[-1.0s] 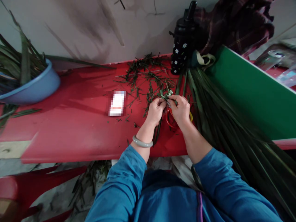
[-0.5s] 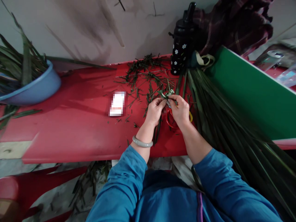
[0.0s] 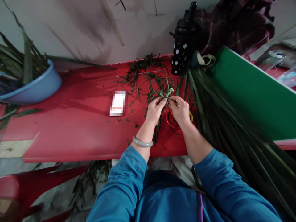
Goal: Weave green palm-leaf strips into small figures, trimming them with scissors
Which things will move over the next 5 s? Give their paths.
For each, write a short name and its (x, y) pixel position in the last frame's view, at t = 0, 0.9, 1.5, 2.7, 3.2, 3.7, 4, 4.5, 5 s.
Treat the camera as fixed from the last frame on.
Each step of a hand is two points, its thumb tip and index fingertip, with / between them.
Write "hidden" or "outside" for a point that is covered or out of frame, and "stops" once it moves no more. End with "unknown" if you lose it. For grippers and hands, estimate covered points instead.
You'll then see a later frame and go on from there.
woven green palm-leaf figure: (167, 96) (164, 96) (164, 95) (164, 95) (164, 94) (165, 94) (164, 96) (165, 95) (156, 93)
left hand: (167, 98)/(166, 102) (161, 99)/(160, 105) (163, 98)/(160, 105) (160, 97)/(160, 102) (160, 98)/(159, 103) (163, 98)/(160, 103) (162, 99)/(160, 103) (161, 99)/(161, 97) (157, 97)/(155, 97)
right hand: (169, 100)/(167, 100) (166, 102)/(164, 102) (166, 102)/(164, 102) (168, 100)/(168, 98) (168, 99)/(168, 99) (170, 98)/(168, 99) (168, 99)/(166, 101) (170, 96)/(169, 99) (160, 105)/(161, 107)

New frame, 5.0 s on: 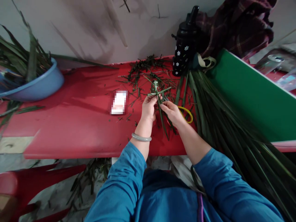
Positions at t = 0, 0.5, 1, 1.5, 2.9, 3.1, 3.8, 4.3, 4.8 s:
woven green palm-leaf figure: (157, 93) (156, 92) (155, 91) (143, 101) (161, 120) stops
left hand: (158, 97)/(156, 96) (156, 92)/(163, 96) (156, 92)/(159, 97) (151, 107)/(148, 112) (160, 127)/(161, 129) (160, 127)/(161, 128) (162, 124)/(162, 127) (161, 125)/(161, 127) (160, 126)/(161, 128)
right hand: (161, 104)/(161, 106) (162, 104)/(161, 105) (160, 105)/(159, 105) (159, 106)/(159, 109) (163, 132)/(161, 130) (166, 127)/(164, 126) (166, 126)/(167, 126) (166, 126)/(168, 126) (164, 125)/(165, 126)

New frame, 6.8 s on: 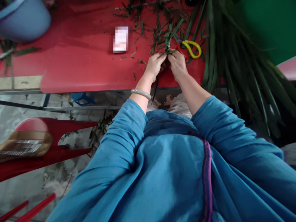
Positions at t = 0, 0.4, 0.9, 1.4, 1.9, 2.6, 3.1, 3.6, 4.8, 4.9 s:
woven green palm-leaf figure: (167, 47) (169, 47) (166, 46) (161, 45) (167, 48) (167, 47) (153, 44) (166, 46) (164, 49) (166, 47)
left hand: (162, 51)/(163, 57) (166, 51)/(166, 59) (167, 56)/(165, 59) unknown
right hand: (166, 51)/(161, 52) (167, 50)/(162, 53) (166, 52)/(164, 52) (168, 50)/(168, 55) (173, 48)/(171, 55) (168, 51)/(169, 59) (188, 44)/(180, 50) (171, 48)/(170, 52) (170, 49)/(170, 55) (169, 49)/(170, 55)

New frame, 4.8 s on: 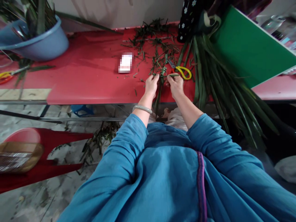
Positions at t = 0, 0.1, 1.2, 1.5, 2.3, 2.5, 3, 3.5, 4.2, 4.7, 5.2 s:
woven green palm-leaf figure: (163, 73) (164, 72) (165, 73) (165, 73) (166, 73) (161, 72) (160, 74) (161, 74) (160, 73) (151, 71) (150, 70)
right hand: (167, 74)/(168, 77) (167, 74)/(167, 78) (166, 75)/(166, 78) (165, 75)/(166, 79) (169, 73)/(169, 78) (164, 75)/(165, 82) (158, 87)/(161, 81) (163, 85)/(163, 80) (163, 78)/(164, 85) (169, 77)/(168, 80) (176, 75)/(173, 73)

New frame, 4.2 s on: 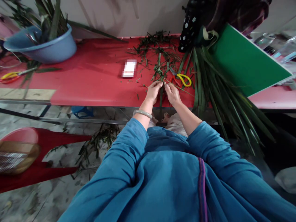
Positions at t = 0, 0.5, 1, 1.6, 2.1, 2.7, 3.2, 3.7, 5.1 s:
woven green palm-leaf figure: (162, 79) (154, 78) (153, 76) (168, 80) stops
left hand: (162, 83)/(163, 83) (155, 81)/(159, 82) (151, 80)/(154, 84) (167, 86)/(165, 87) stops
right hand: (165, 84)/(165, 91) (170, 83)/(169, 86) (177, 82)/(174, 80) (168, 83)/(167, 89) (169, 85)/(168, 88) (168, 86)/(167, 88) (169, 85)/(168, 87) (169, 86)/(168, 87) (166, 89)/(166, 91)

